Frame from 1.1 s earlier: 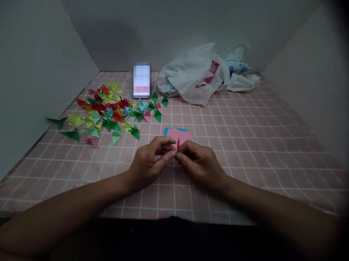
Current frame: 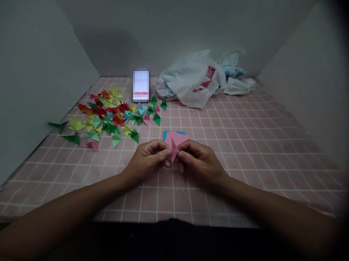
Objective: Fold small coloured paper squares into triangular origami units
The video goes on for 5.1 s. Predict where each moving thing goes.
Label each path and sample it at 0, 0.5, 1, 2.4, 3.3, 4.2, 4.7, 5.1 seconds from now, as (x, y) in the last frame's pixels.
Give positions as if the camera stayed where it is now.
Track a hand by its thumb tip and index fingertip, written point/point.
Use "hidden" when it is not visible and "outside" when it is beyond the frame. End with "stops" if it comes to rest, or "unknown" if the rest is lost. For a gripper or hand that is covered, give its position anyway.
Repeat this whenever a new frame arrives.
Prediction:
pink folded origami paper: (174, 150) (173, 150) (177, 152) (174, 158) (174, 151) stops

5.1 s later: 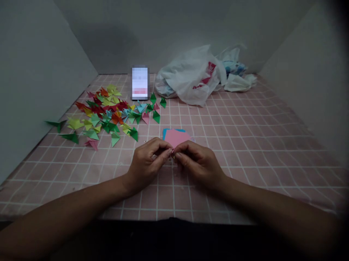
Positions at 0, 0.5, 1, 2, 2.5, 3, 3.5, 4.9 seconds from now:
right hand: (176, 155)/(175, 157) (176, 152)/(178, 148) (175, 153)/(180, 158) (175, 152)/(177, 153) (175, 152)/(176, 152) (174, 154)/(175, 153) (175, 153)/(177, 156) (174, 152)/(180, 158)

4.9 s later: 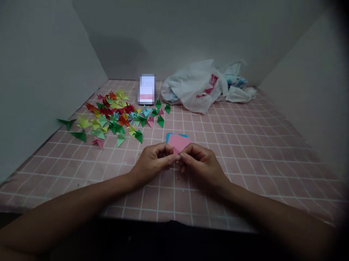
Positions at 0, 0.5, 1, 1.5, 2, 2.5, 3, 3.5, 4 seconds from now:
pink folded origami paper: (177, 152) (178, 160) (180, 162) (178, 156) (178, 156) (175, 155) (175, 157) (177, 153) (179, 155)
left hand: (179, 155)/(173, 158) (177, 159)/(176, 165) (180, 163)/(176, 170) (177, 157)/(174, 164) (177, 154)/(174, 163) (176, 151)/(172, 161) (178, 153)/(175, 157) (180, 155)/(176, 161) (179, 161)/(174, 167)
right hand: (178, 155)/(182, 161) (176, 156)/(181, 161) (178, 153)/(183, 164) (178, 153)/(184, 165) (176, 160)/(186, 169) (177, 156)/(181, 164) (177, 157)/(182, 167) (178, 156)/(182, 164) (178, 158)/(186, 168)

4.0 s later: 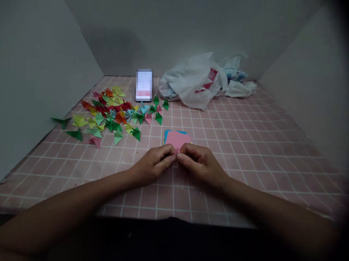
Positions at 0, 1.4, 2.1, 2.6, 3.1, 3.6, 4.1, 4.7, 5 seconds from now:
left hand: (177, 158)/(172, 164) (176, 153)/(169, 159) (177, 151)/(173, 150) (175, 151)/(173, 151) (175, 151)/(172, 152) (176, 151)/(173, 150) (176, 152)/(169, 148) (176, 153)/(172, 151) (175, 152)/(173, 153)
right hand: (176, 155)/(185, 165) (177, 155)/(183, 163) (174, 157)/(178, 160) (173, 159)/(180, 160) (175, 153)/(179, 150) (175, 151)/(180, 154) stops

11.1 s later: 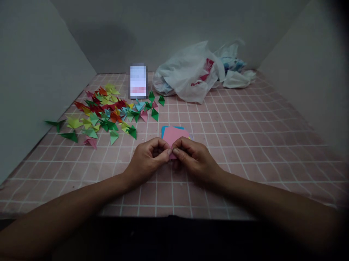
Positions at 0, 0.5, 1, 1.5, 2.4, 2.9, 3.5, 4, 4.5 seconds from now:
pink folded origami paper: (172, 154) (170, 150) (172, 151) (172, 149) (173, 148) (172, 149) (173, 144) (172, 145) (172, 148)
left hand: (172, 151)/(169, 154) (168, 149)/(167, 152) (170, 149)/(169, 152) (170, 150)/(169, 152) (172, 150)/(171, 151) (170, 149)/(169, 152) (168, 145)/(167, 144) (168, 144)/(171, 143) (170, 145)/(170, 146)
right hand: (172, 151)/(175, 156) (171, 152)/(173, 154) (172, 150)/(175, 154) (174, 149)/(174, 154) (172, 150)/(176, 154) (172, 153)/(173, 158) (175, 148)/(176, 148) (177, 146)/(176, 150) (177, 147)/(174, 154)

